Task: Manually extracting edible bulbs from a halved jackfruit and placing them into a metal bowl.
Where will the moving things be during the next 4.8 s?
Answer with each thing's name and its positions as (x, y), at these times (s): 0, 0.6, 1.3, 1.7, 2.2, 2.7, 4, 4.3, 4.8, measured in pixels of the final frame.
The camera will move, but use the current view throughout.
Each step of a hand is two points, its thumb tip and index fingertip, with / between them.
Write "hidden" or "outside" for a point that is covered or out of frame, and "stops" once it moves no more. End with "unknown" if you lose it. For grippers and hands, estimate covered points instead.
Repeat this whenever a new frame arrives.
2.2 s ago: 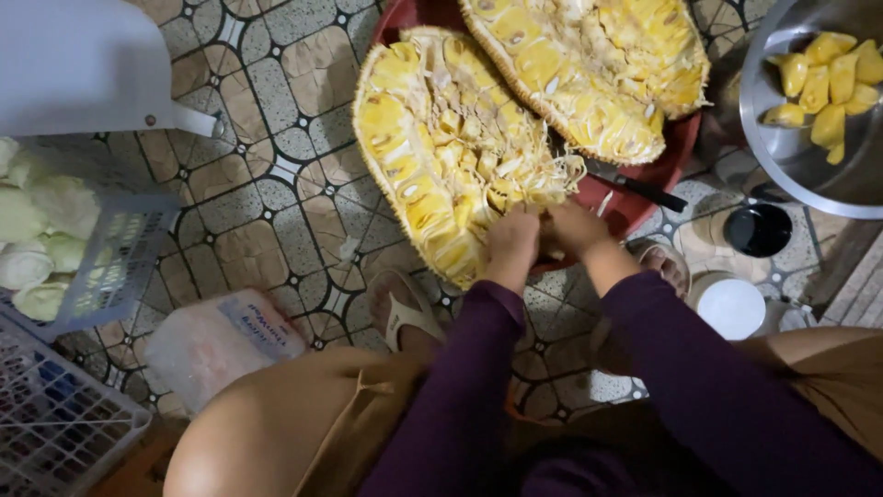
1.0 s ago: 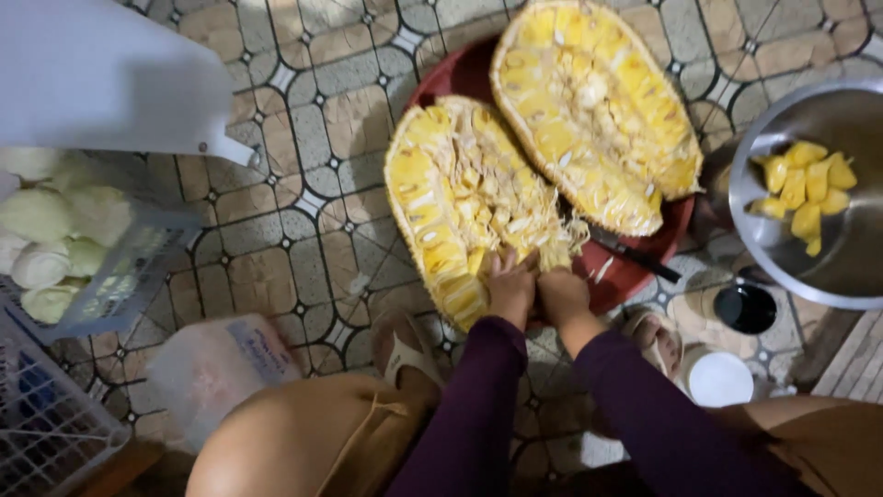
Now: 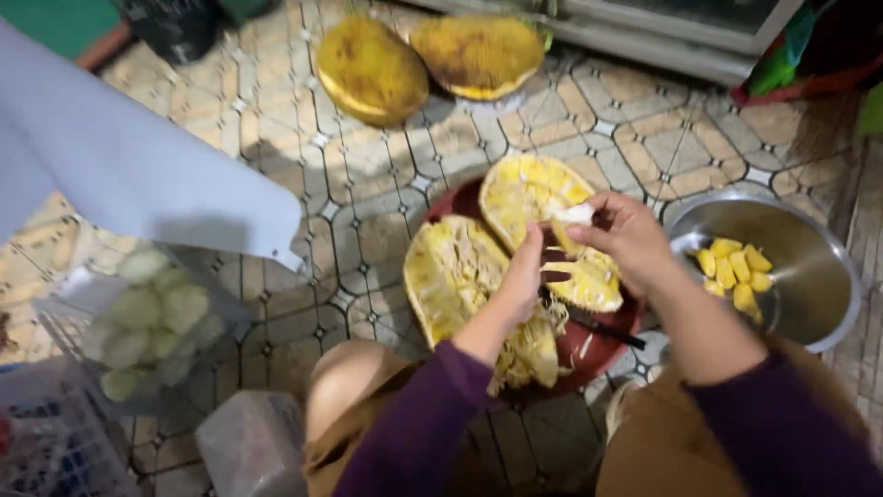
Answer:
yellow jackfruit bulb: (570, 225) (527, 260) (477, 248) (446, 233) (524, 264) (517, 261) (509, 269) (509, 270) (514, 280)
left hand: (535, 223)/(558, 224) (545, 259)/(535, 247) (477, 243)/(469, 240) (427, 220)/(459, 199) (501, 246)/(523, 246) (543, 263)/(510, 246) (482, 258)/(512, 256) (482, 256)/(501, 259) (483, 251)/(518, 267)
right hand: (561, 240)/(573, 218) (548, 246)/(548, 251) (554, 273)/(540, 270) (602, 251)/(587, 242) (543, 246)/(536, 240) (542, 251)/(532, 240) (525, 288)/(523, 268) (532, 296)/(525, 261) (557, 271)/(548, 265)

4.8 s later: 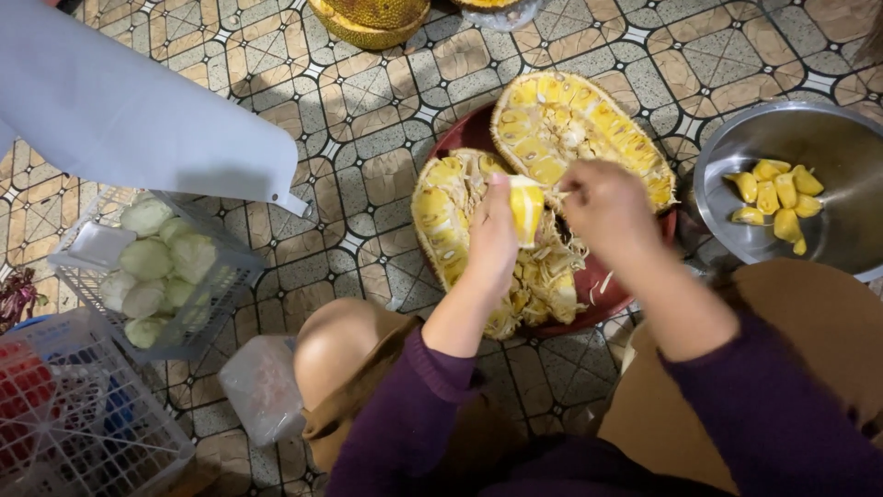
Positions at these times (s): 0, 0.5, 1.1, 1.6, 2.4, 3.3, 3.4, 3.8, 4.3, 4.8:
yellow jackfruit bulb: (524, 210) (538, 221) (534, 217) (545, 203) (543, 190) (499, 190) (515, 194) (524, 191) (540, 208) (556, 208)
left hand: (489, 177)/(530, 195) (512, 175)/(547, 219) (501, 176)/(561, 210) (535, 170)/(545, 190) (556, 186)/(549, 169) (459, 165)/(506, 160) (474, 170)/(520, 166) (484, 174)/(520, 165) (524, 172)/(537, 191) (538, 175)/(560, 196)
right hand: (574, 198)/(564, 191) (646, 163)/(608, 160) (547, 208)/(542, 195) (564, 207)/(553, 196) (578, 189)/(560, 187) (608, 196)/(589, 180) (574, 194)/(565, 188) (536, 216)/(545, 213) (547, 192)/(547, 188) (573, 193)/(571, 197)

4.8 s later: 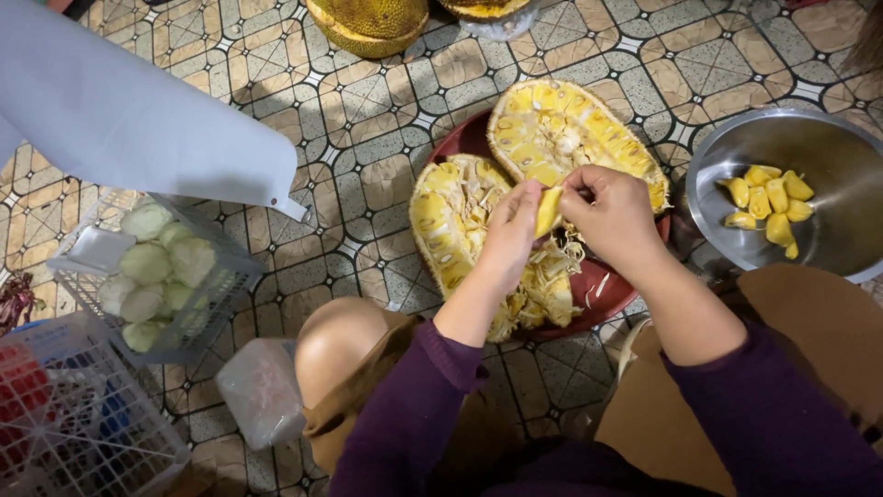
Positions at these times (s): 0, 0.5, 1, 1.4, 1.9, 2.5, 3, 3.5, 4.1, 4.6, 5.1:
yellow jackfruit bulb: (548, 210) (515, 193) (518, 196) (529, 195) (513, 211) (598, 240) (676, 248) (763, 258) stops
left hand: (532, 179)/(554, 200) (469, 177)/(527, 166) (541, 193)/(530, 162) (556, 194)/(546, 172) (505, 177)/(519, 190) (550, 215)/(555, 220) (509, 285)/(511, 283) (514, 291)/(517, 289) (510, 279)/(508, 283) (506, 282)/(506, 285) (508, 294)/(511, 287)
right hand: (566, 196)/(564, 200) (598, 170)/(588, 173) (556, 205)/(551, 199) (583, 214)/(576, 211) (580, 233)/(578, 224) (585, 256)/(592, 231) (553, 278)/(556, 274) (527, 307)/(525, 296) (538, 311)/(526, 304) (535, 315)/(536, 311) (560, 320)/(552, 317)

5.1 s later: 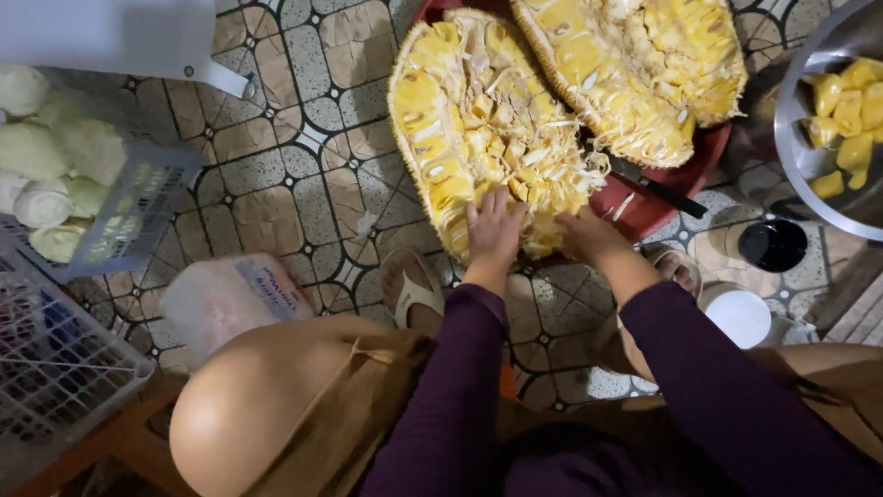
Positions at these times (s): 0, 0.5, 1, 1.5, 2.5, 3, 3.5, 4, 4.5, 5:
yellow jackfruit bulb: (563, 228) (646, 192) (670, 174) (614, 162) (547, 123) (584, 137) (602, 171) (586, 160) (594, 173) (599, 160)
left hand: (519, 226)/(523, 217) (543, 229)/(537, 209) (694, 216)/(688, 180) (634, 209)/(629, 170) (547, 120)/(565, 112) (580, 104)/(608, 92) (624, 133)/(617, 143) (575, 98)/(612, 152) (575, 110)/(628, 156) (657, 187)/(614, 113)
right hand: (568, 247)/(559, 241) (634, 192)/(626, 164) (693, 172)/(703, 123) (631, 181)/(615, 147) (607, 167)/(593, 175) (660, 154)/(646, 98) (639, 169)/(631, 140) (649, 187)/(639, 142) (641, 157)/(637, 132) (641, 150)/(627, 161)

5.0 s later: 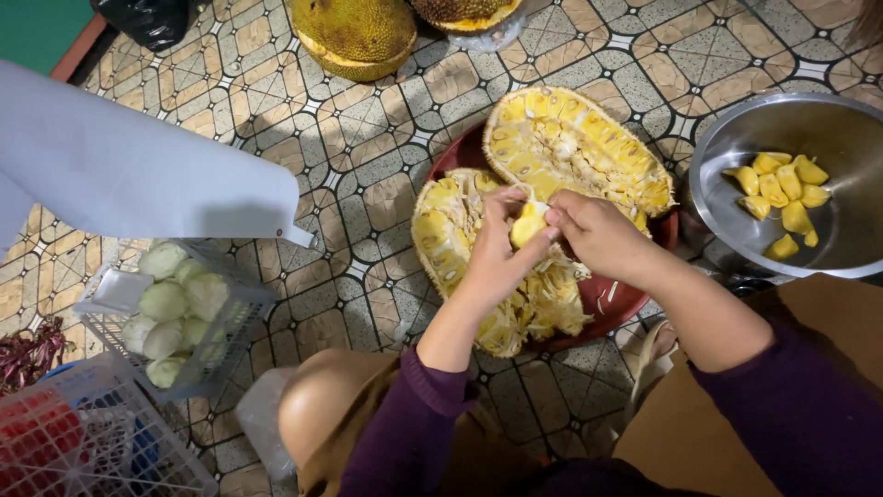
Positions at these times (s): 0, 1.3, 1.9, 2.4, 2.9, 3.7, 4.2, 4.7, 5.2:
yellow jackfruit bulb: (528, 226) (518, 240) (518, 234) (572, 221) (732, 155) stops
yellow jackfruit bulb: hidden hidden hidden hidden hidden hidden hidden (551, 268) (556, 213)
left hand: (550, 230)/(522, 198) (502, 201)/(527, 216) (503, 207)/(521, 212) (550, 220)/(545, 223) (514, 301)/(516, 290) (499, 293)/(489, 285) (507, 296)/(486, 281) (497, 266)/(493, 267) (553, 219)/(556, 210)
right hand: (551, 217)/(550, 226) (550, 206)/(546, 201) (553, 226)/(554, 219) (571, 231)/(569, 209) (653, 224)/(661, 203) (539, 299)/(542, 287) (545, 316)/(545, 301) (557, 278)/(548, 275) (568, 225)/(563, 200)

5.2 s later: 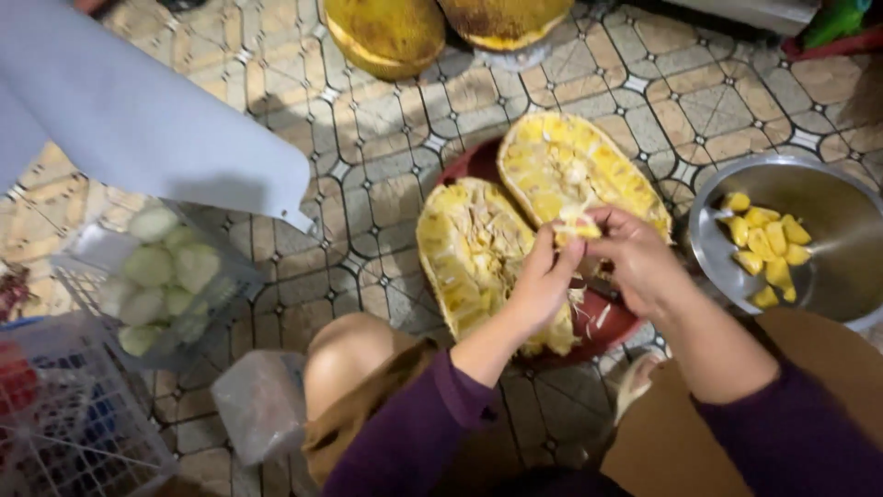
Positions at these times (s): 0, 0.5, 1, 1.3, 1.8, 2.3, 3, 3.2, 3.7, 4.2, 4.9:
yellow jackfruit bulb: (575, 229) (546, 246) (574, 264) (577, 254) (550, 245) (554, 253) (512, 235) (459, 232) (549, 249) (751, 251) hidden
left hand: (575, 234)/(575, 226) (529, 227)/(549, 229) (536, 220)/(555, 228) (599, 274)/(578, 227) (517, 221)/(561, 250) (580, 260)/(567, 235) (525, 211)/(537, 219) (462, 214)/(478, 224) (537, 239)/(533, 229) (500, 289)/(499, 275) (492, 325)/(490, 312)
right hand: (584, 242)/(582, 219) (569, 225)/(578, 215) (587, 211)/(577, 226) (599, 219)/(596, 226) (584, 196)/(570, 210) (566, 225)/(559, 229) (573, 248)/(565, 241) (594, 254)/(584, 244) (554, 264)/(540, 221) (756, 239)/(749, 225) (506, 306)/(510, 299)

